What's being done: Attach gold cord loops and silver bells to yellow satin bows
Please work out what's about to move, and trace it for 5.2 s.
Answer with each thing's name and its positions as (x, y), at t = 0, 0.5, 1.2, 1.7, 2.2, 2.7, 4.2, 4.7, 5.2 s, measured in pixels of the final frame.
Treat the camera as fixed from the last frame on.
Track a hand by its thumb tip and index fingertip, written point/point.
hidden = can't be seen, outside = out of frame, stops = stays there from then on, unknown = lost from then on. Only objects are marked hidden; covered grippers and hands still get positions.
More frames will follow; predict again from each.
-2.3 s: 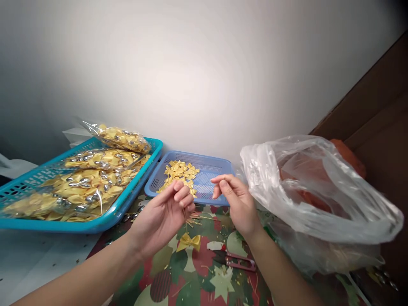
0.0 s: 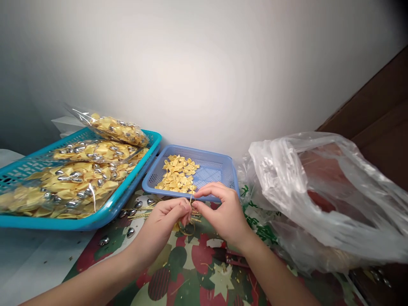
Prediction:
yellow satin bow with silver bell: (181, 235) (181, 235) (181, 235) (181, 235) (187, 244) (206, 241) (195, 242) stops
thin gold cord: (190, 212) (181, 213) (190, 217) (190, 212) (191, 230) (197, 223) (213, 219) (210, 216) (212, 214)
left hand: (191, 204)/(181, 227) (181, 186)/(190, 186) (196, 202)/(196, 221) (197, 209)/(197, 226) (200, 218)/(206, 242) (192, 258)/(206, 220) (213, 222)/(216, 225) (204, 225)/(207, 230) (195, 225)/(197, 224)
right hand: (195, 202)/(193, 200) (197, 206)/(203, 223) (207, 198)/(206, 196) (195, 205)/(187, 195) (197, 216)/(193, 222) (211, 227)/(212, 234) (221, 213)/(219, 222) (230, 210)/(226, 220) (234, 207)/(235, 214)

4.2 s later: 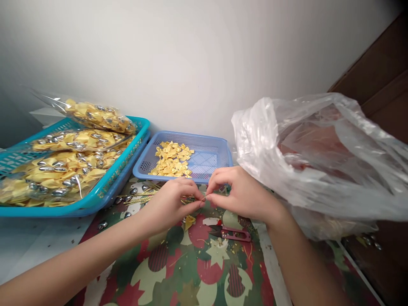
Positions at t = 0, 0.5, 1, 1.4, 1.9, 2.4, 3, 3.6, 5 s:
yellow satin bow with silver bell: (189, 222) (189, 222) (189, 222) (189, 226) (189, 229) (189, 232) (189, 230) (189, 233) (188, 235)
thin gold cord: (204, 200) (202, 197) (205, 195) (208, 190) (197, 195) (189, 206) (192, 212) stops
left hand: (205, 203)/(209, 205) (197, 206)/(201, 210) (190, 206)/(191, 206) (187, 212)/(189, 211) (187, 214)/(183, 213) (187, 215)/(175, 217) (185, 215)/(187, 218) (191, 218)/(187, 225) (189, 218)/(186, 228)
right hand: (212, 193)/(209, 202) (221, 190)/(217, 199) (225, 187)/(226, 194) (234, 174)/(234, 185) (212, 174)/(206, 160) (198, 212)/(195, 219) (195, 208)/(196, 220) (198, 210)/(197, 220) (194, 211)/(195, 217)

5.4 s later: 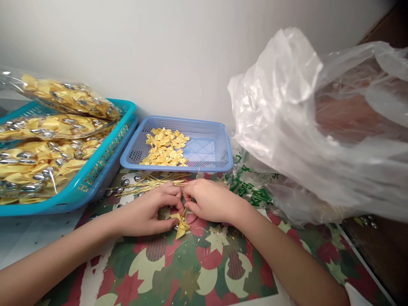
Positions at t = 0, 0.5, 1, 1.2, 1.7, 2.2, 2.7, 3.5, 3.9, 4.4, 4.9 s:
thin gold cord: (184, 207) (185, 208) (185, 210) (185, 210) (182, 210) (183, 211) (182, 210) (186, 207) (182, 214) stops
left hand: (173, 216)/(178, 218) (178, 228)/(181, 222) (178, 227)/(180, 224) (177, 226)/(179, 226) (175, 229)/(178, 222) (180, 213)/(176, 223) (181, 213)/(178, 209) (177, 218)/(177, 208) (182, 215)/(177, 210) (181, 216)/(181, 209) (180, 216)/(176, 219)
right hand: (188, 202)/(189, 207) (188, 202)/(191, 209) (186, 202)/(189, 205) (187, 198)/(191, 204) (187, 202)/(188, 209) (186, 201)/(188, 209) (185, 203)/(186, 210) (189, 197)/(192, 203) (187, 209)/(184, 215) (179, 212)/(185, 218) (178, 212)/(183, 217)

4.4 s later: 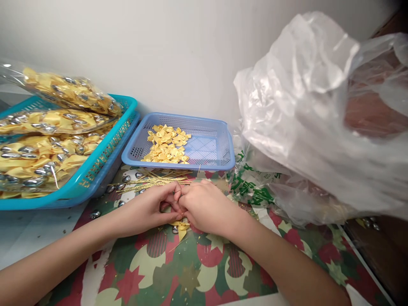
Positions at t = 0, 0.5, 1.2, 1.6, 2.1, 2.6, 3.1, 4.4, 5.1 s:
thin gold cord: (182, 212) (181, 213) (181, 213) (181, 213) (185, 208) (182, 206) (191, 202) (181, 210) (181, 211)
left hand: (182, 214)/(182, 206) (181, 213)/(177, 217) (182, 216)/(176, 222) (185, 217)/(181, 220) (181, 214)/(176, 223) (181, 215)/(175, 211) (180, 219)/(189, 217) (182, 223)/(193, 204) (183, 224)/(194, 206)
right hand: (180, 209)/(185, 215) (179, 210)/(184, 214) (184, 207)/(186, 214) (184, 208)/(188, 214) (189, 197)/(192, 204) (182, 201)/(184, 204) (207, 212)/(199, 211) (207, 213)/(211, 227) (203, 210)/(206, 224)

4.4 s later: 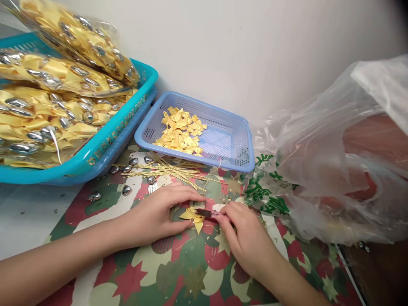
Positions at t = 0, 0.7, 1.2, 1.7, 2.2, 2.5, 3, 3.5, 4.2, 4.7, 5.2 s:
thin gold cord: (193, 207) (193, 207) (194, 201) (197, 200) (196, 206) (197, 219) (200, 242) (206, 236) (204, 223) (197, 201) (197, 199)
pink thread snips: (214, 214) (211, 212) (224, 209) (262, 221) stops
left hand: (193, 220)/(207, 202) (193, 222)/(208, 204) (194, 212)/(206, 182) (191, 212)/(170, 225) (202, 224)/(181, 242) (189, 222)/(178, 239) (184, 223)/(184, 236) (194, 222)/(180, 243) (195, 217)/(177, 241) (196, 207)/(176, 233) (198, 204)/(194, 215)
right hand: (220, 214)/(223, 228) (216, 210)/(217, 225) (232, 210)/(228, 217) (207, 228)/(204, 217) (215, 229)/(203, 226) (208, 224)/(208, 224) (208, 221)/(203, 229) (212, 223)/(217, 240) (206, 225)/(210, 232) (209, 208)/(209, 231) (209, 211)/(217, 234)

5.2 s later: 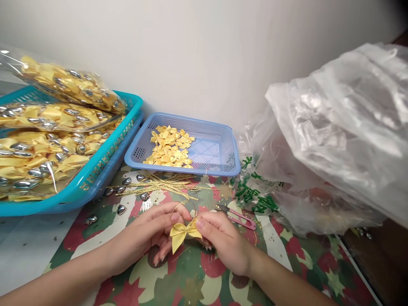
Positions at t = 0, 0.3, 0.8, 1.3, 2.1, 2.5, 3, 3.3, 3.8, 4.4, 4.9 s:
yellow satin bow with silver bell: (186, 232) (186, 245) (185, 235) (189, 235) (196, 228) (196, 227) (191, 224) (189, 223) (190, 224) (188, 240) (188, 242)
thin gold cord: (186, 209) (166, 244) (166, 236) (173, 252) hidden hidden (182, 209) (185, 205) (189, 209) (200, 234) (196, 252)
left hand: (185, 214)/(185, 225) (190, 238)/(186, 240) (188, 225)/(184, 229) (173, 237)/(184, 245) (194, 234)/(188, 227) (193, 228)/(191, 235) (185, 225)/(187, 232) (186, 219)/(187, 222) (185, 223)/(184, 222) (185, 243)/(191, 231) (163, 255)/(175, 270)
right hand: (194, 218)/(207, 240) (190, 226)/(206, 242) (192, 224)/(203, 242) (191, 250)/(194, 232) (204, 234)/(198, 241) (205, 237)/(198, 244) (191, 234)/(192, 230) (188, 235)/(198, 227) (195, 218)/(202, 211) (196, 226)/(193, 233) (216, 231)/(205, 236)

